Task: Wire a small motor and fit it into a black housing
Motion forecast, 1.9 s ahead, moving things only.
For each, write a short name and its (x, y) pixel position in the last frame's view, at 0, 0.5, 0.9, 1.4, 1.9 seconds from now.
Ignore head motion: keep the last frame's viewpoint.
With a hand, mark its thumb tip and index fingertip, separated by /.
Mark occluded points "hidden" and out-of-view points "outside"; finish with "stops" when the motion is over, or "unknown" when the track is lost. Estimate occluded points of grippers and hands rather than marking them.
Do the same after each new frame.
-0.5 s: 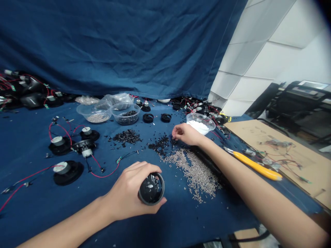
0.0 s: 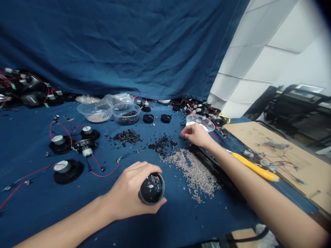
right hand: (184, 136)/(182, 136) (183, 139)/(181, 137) (182, 138)/(182, 138) (180, 135)/(181, 138) (190, 137)/(191, 138)

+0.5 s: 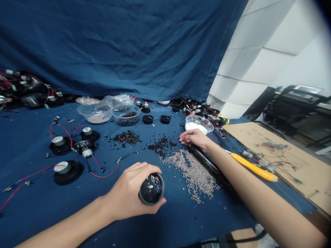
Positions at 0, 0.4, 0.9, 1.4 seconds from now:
right hand: (182, 139)/(180, 138) (181, 138)/(181, 138) (179, 136)/(180, 139) (189, 137)/(190, 139)

